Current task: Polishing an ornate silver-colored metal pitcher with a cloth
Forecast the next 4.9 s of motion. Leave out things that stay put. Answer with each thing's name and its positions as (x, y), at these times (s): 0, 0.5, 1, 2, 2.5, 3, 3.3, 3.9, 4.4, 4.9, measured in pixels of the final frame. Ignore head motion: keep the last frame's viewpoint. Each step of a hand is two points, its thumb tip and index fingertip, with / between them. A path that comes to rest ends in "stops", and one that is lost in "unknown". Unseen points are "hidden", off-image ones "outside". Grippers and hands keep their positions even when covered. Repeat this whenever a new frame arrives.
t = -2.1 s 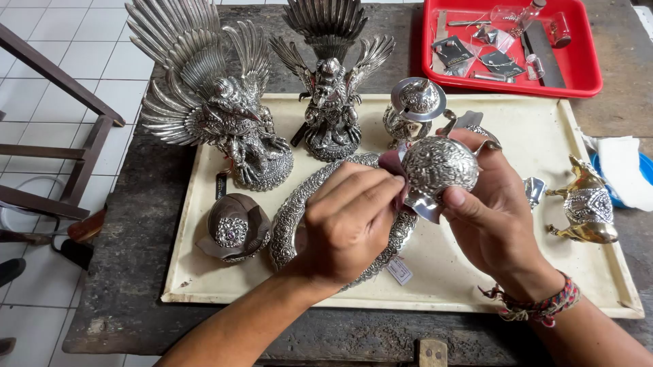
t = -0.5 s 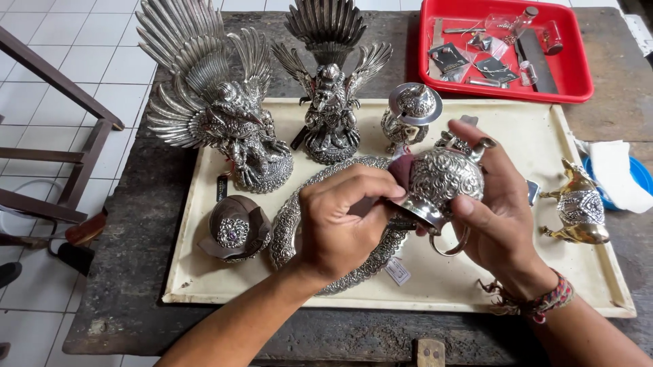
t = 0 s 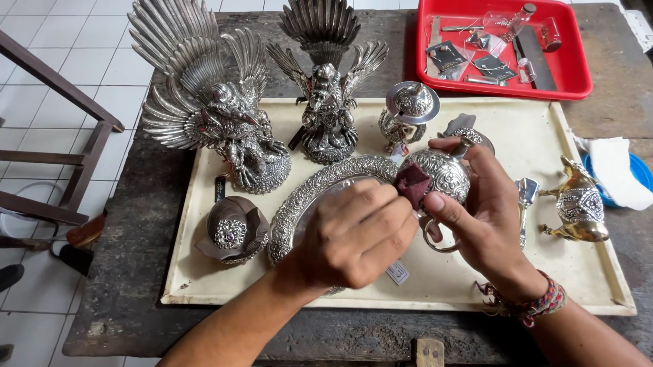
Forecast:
maroon polishing cloth: (412, 185) (397, 174) (400, 170) (378, 190) (400, 170) (397, 172) (409, 179) (400, 170) (393, 184) (387, 170)
left hand: (421, 209)/(418, 211) (397, 188)/(402, 197) (397, 185)/(400, 190) (396, 189)/(394, 175) (382, 188)/(401, 192) (382, 185)/(395, 181) (414, 196)/(406, 206) (392, 184)/(391, 192) (405, 197)/(399, 204) (387, 191)/(392, 182)
right hand: (429, 196)/(437, 146) (424, 196)/(435, 153) (432, 191)/(442, 153) (449, 197)/(451, 145) (441, 186)/(435, 150) (444, 183)/(438, 150) (427, 185)/(428, 156) (438, 186)/(442, 152) (473, 199)/(462, 152) (445, 187)/(436, 147)

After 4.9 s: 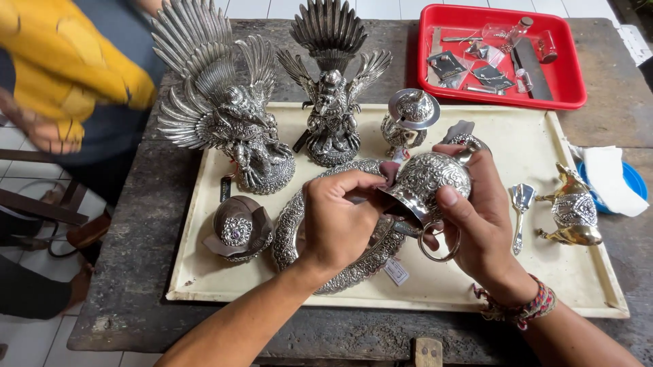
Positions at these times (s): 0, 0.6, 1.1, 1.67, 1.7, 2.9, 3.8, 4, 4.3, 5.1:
maroon polishing cloth: (388, 173) (396, 175) (420, 203) (400, 173) (400, 173) (386, 180) (397, 184) (392, 180) (396, 206) (397, 186)
left hand: (387, 194)/(392, 184) (380, 189)/(395, 194) (421, 216)/(418, 229) (397, 188)/(395, 188) (397, 189)/(395, 188) (385, 191)/(393, 189) (402, 190)/(395, 197) (408, 191)/(400, 188) (423, 228)/(426, 218) (404, 187)/(396, 194)
right hand: (444, 189)/(435, 152) (433, 186)/(427, 163) (424, 186)/(414, 168) (448, 184)/(445, 156) (449, 183)/(445, 156) (444, 184)/(435, 155) (444, 188)/(438, 159) (460, 193)/(449, 157) (468, 196)/(457, 154) (439, 188)/(427, 161)

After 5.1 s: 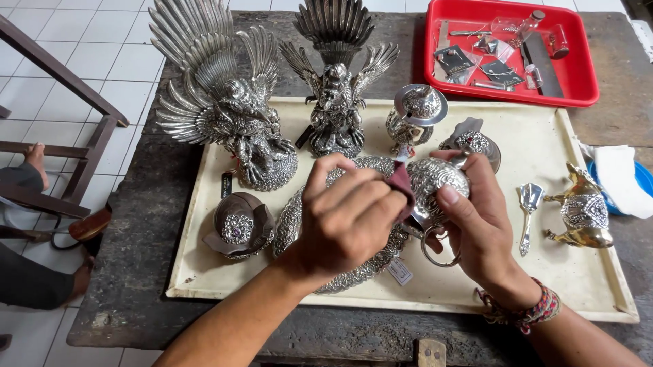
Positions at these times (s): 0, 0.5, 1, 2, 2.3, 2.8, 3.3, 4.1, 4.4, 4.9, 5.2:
maroon polishing cloth: (401, 187) (398, 204) (407, 186) (392, 178) (418, 191) (398, 204) (399, 184) (405, 184) (392, 184) (399, 204) (390, 184)
left hand: (408, 187)/(400, 195) (422, 215)/(411, 211) (412, 194)/(407, 204) (390, 186)/(395, 193) (417, 197)/(409, 207) (424, 217)/(423, 213) (400, 183)/(399, 200) (395, 180)/(393, 189) (397, 192)/(389, 208) (415, 222)/(422, 214) (390, 183)/(393, 190)
right hand: (444, 189)/(432, 160) (478, 192)/(460, 152) (440, 191)/(431, 162) (444, 186)/(434, 156) (438, 187)/(430, 161) (476, 189)/(457, 152) (438, 186)/(430, 165) (442, 178)/(433, 162) (450, 184)/(441, 159) (461, 186)/(444, 156) (443, 182)/(433, 161)

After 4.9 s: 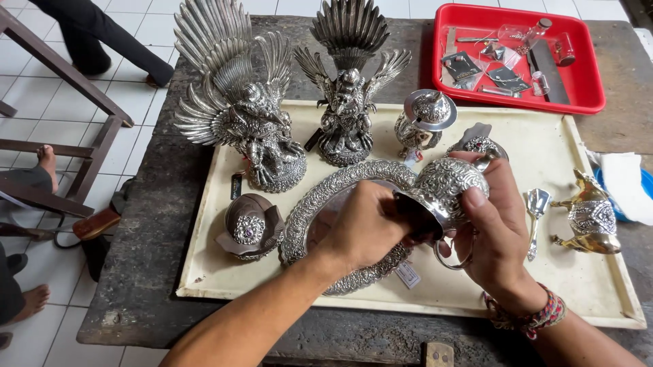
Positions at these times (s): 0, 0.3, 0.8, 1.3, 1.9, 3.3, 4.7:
maroon polishing cloth: (406, 208) (399, 187) (430, 202) (411, 197) (424, 249) hidden (406, 199)
left hand: (422, 226)/(430, 218) (399, 187)/(402, 194) (435, 220)/(426, 228) (415, 189)/(402, 197) (444, 237)/(444, 254) (435, 232)/(430, 244) (411, 187)/(407, 186)
right hand: (471, 191)/(454, 161) (453, 186)/(441, 165) (441, 189)/(432, 169) (461, 192)/(451, 164) (487, 207)/(473, 160) (449, 190)/(441, 167) (475, 178)/(448, 155)

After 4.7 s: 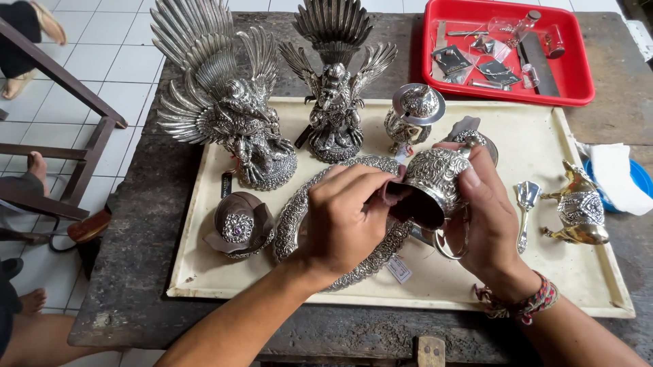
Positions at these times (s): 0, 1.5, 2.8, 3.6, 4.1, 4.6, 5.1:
ornate silver pitcher: (434, 186) (408, 201) (421, 194) (409, 177) (410, 179) (418, 191) (446, 226)
maroon polishing cloth: (396, 194) (384, 218) (387, 207) (365, 184) (369, 189) (384, 200) (407, 234)
left hand: (400, 181)/(396, 180) (377, 192)/(370, 209) (396, 194)/(376, 207) (375, 172)/(362, 188) (383, 166)/(371, 187) (384, 178)/(377, 196) (418, 213)/(388, 244)
right hand: (465, 171)/(438, 149) (426, 185)/(406, 175) (443, 179)/(419, 166) (435, 192)/(408, 160) (441, 214)/(443, 195) (451, 199)/(469, 237) (503, 196)/(471, 195)

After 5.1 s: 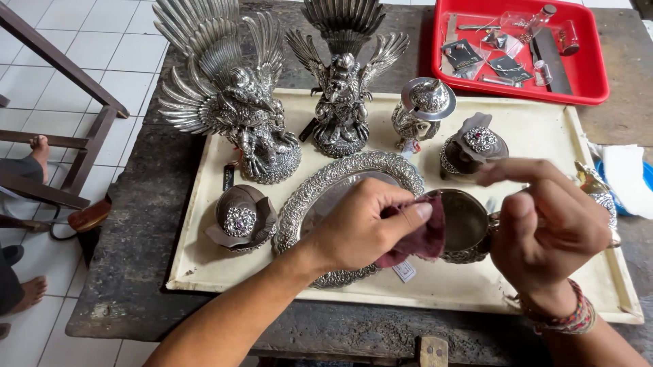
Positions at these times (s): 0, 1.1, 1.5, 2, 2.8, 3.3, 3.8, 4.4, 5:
ornate silver pitcher: (459, 225) (453, 251) (452, 261) (455, 271) (444, 274) (460, 227) (449, 176) (433, 200) (421, 204)
maroon polishing cloth: (418, 232) (423, 214) (440, 235) (438, 235) (437, 226) (423, 242) (405, 183) (391, 176) (389, 173)
left hand: (430, 211)/(398, 241) (457, 226)/(396, 225) (435, 227)/(429, 234) (432, 241)/(418, 249) (423, 230)/(415, 252) (437, 226)/(425, 249) (413, 195)/(394, 213) (411, 204)/(398, 204) (416, 200)/(403, 211)
right hand: (523, 195)/(485, 193) (507, 202)/(475, 216) (489, 204)/(475, 238) (488, 209)/(486, 248) (467, 215)/(486, 259) (531, 227)/(516, 242) (480, 205)/(472, 134) (444, 241)/(473, 185) (430, 244)/(459, 184)

